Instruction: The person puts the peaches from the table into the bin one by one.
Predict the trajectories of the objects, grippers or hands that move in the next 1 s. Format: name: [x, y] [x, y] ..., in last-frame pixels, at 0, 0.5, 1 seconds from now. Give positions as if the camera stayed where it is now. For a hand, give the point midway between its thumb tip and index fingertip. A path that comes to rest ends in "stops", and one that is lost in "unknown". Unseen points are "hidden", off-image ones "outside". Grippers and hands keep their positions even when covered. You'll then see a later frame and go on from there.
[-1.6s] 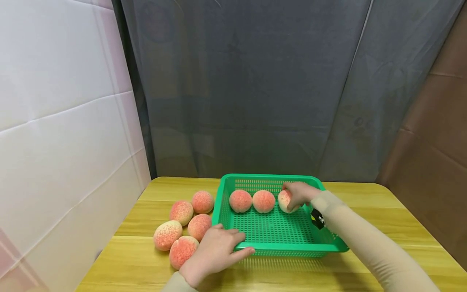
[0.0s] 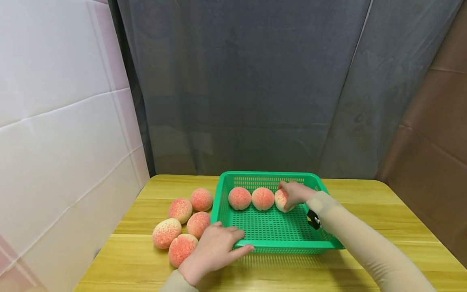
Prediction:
right hand: [270, 199] [269, 199] [279, 190]

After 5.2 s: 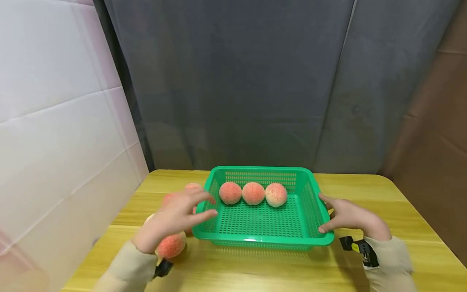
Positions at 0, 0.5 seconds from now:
left hand: [206, 209] [180, 178]

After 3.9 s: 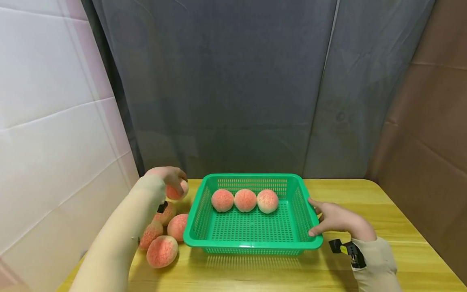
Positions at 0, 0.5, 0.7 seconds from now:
pink peach: [177, 188] [179, 176] [187, 175]
left hand: [177, 187] [179, 178] [184, 179]

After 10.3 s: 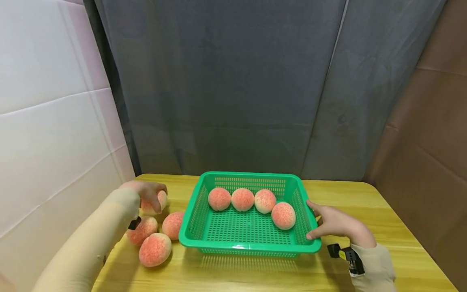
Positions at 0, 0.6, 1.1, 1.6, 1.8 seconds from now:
pink and yellow peach: [155, 200] [153, 196] [154, 193] [158, 184] [163, 181]
left hand: [154, 205] [154, 199] [156, 197] [161, 188] [164, 185]

